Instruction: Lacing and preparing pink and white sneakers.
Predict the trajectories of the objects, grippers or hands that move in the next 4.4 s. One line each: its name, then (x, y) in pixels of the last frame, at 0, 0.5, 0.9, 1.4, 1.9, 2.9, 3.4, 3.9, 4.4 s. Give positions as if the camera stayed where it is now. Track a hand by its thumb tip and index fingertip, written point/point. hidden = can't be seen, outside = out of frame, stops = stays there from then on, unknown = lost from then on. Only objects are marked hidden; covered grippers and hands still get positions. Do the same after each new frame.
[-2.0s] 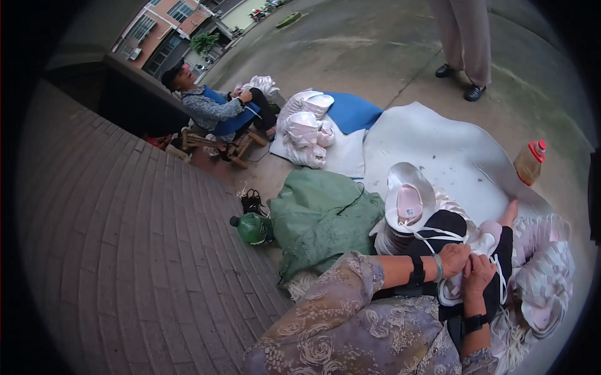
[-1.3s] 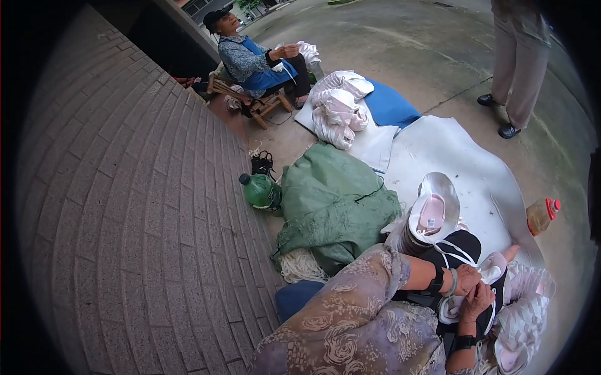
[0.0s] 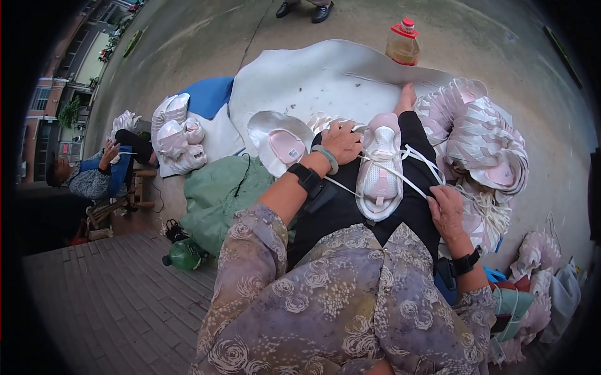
white shoelace: (385, 160) (384, 158) (385, 163) (385, 163) (393, 153) (396, 154) (398, 155) (379, 160) (381, 161)
left hand: (359, 144)/(357, 139) (363, 150)/(358, 158) (360, 172)/(354, 166) (368, 174)/(369, 156) (380, 170)/(383, 165) (389, 169)/(389, 162) (393, 169)/(392, 163) (282, 177)/(280, 174) (305, 180)/(307, 170)
right hand: (433, 199)/(436, 189) (404, 188)/(405, 178) (424, 185)/(426, 183) (461, 224)/(463, 221) (388, 187)/(401, 157) (396, 177)/(403, 157) (400, 174)/(397, 161) (392, 179)/(407, 149) (396, 157)/(399, 145)

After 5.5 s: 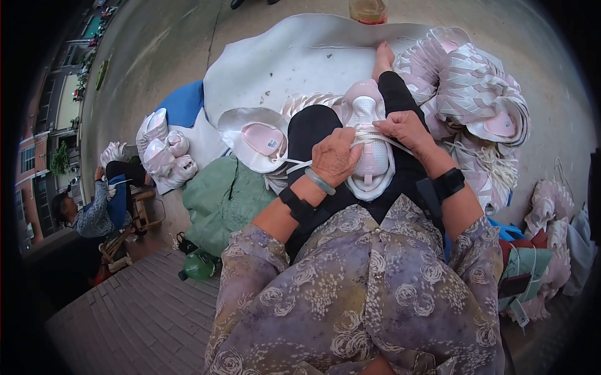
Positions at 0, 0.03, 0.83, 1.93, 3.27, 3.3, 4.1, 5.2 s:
left hand: (359, 147)/(357, 135) (358, 146)/(355, 136) (345, 145)/(335, 147) (302, 159)/(297, 167) (224, 184)/(225, 180) (218, 186)/(219, 181) (336, 160)/(332, 173) (320, 135)/(320, 145)
right hand: (376, 124)/(387, 134) (375, 126)/(387, 134) (377, 126)/(387, 129) (404, 143)/(409, 143) (517, 184)/(519, 178) (523, 185)/(524, 179) (406, 166)/(406, 171) (388, 140)/(389, 140)

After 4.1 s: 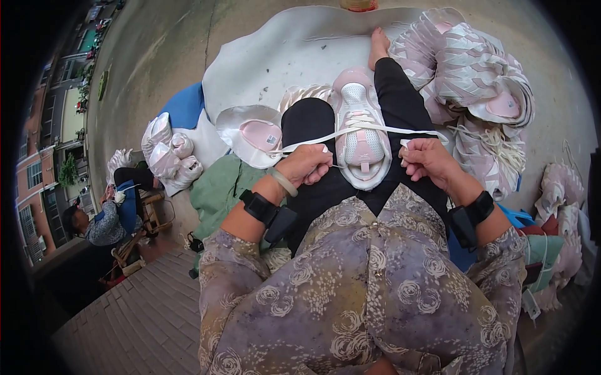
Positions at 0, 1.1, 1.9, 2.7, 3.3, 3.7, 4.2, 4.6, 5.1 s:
left hand: (331, 151)/(328, 164) (312, 127)/(314, 138) (338, 125)/(333, 126) (339, 122)/(336, 118) (346, 124)/(342, 123) (343, 123)/(343, 127) (335, 117)/(337, 119) (347, 137)/(339, 130) (343, 138)/(335, 139)
right hand: (403, 152)/(404, 157) (383, 127)/(384, 127) (366, 134)/(367, 137) (356, 137)/(356, 131) (352, 129)/(355, 126) (357, 131)/(360, 127) (359, 137)/(359, 134) (356, 129)/(358, 125) (393, 148)/(390, 145)

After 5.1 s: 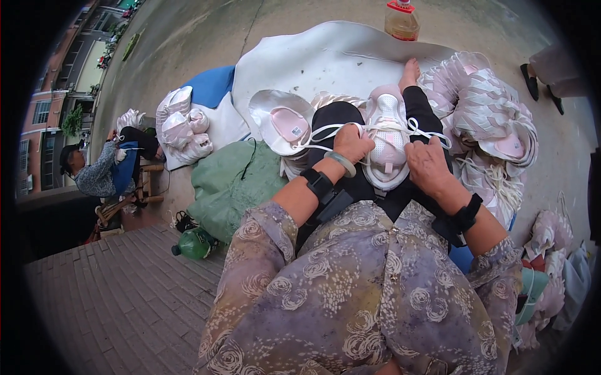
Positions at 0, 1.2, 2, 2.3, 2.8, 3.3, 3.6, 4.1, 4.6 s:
white shoelace: (387, 128) (389, 129) (400, 132) (403, 131) (406, 133) (385, 137) stops
left hand: (369, 143)/(362, 142) (353, 119)/(358, 116) (389, 145)/(394, 136) (396, 142)/(397, 137) (400, 146)/(402, 139) (277, 143)/(276, 138) (281, 153)/(278, 144) (372, 145)/(366, 142) (329, 152)/(321, 158)
right hand: (413, 160)/(411, 156) (425, 156)/(425, 154) (404, 158)/(416, 131) (402, 157)/(410, 136) (408, 154)/(407, 138) (404, 156)/(412, 132) (403, 146)/(414, 132) (414, 122)/(419, 135) (410, 125)/(406, 128)

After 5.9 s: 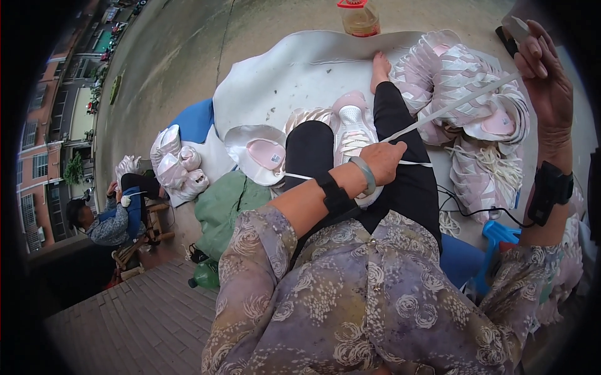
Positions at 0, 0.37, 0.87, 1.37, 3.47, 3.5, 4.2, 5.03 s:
white shoelace: (394, 137) (378, 143) (346, 148) (352, 150) (362, 140) (363, 140) (363, 149) (368, 152)
left hand: (392, 161)/(395, 155) (342, 113)/(348, 106) (138, 124)/(137, 118) (151, 127)/(152, 121) (357, 156)/(356, 151) (356, 157)/(356, 151) (343, 159)/(345, 151) (345, 152)/(341, 146)
right hand: (540, 47)/(519, 19) (555, 66)/(538, 41) unknown

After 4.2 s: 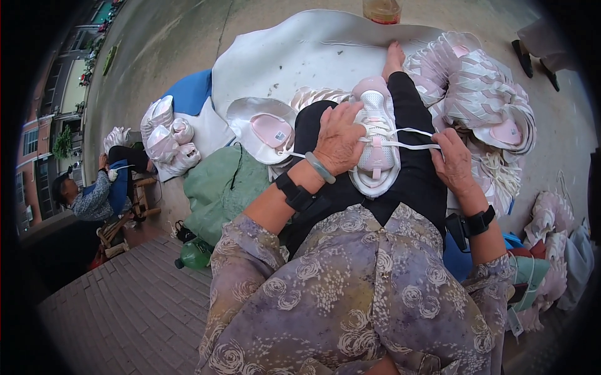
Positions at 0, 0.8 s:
right hand: (437, 151)/(438, 143) (469, 159)/(476, 163)

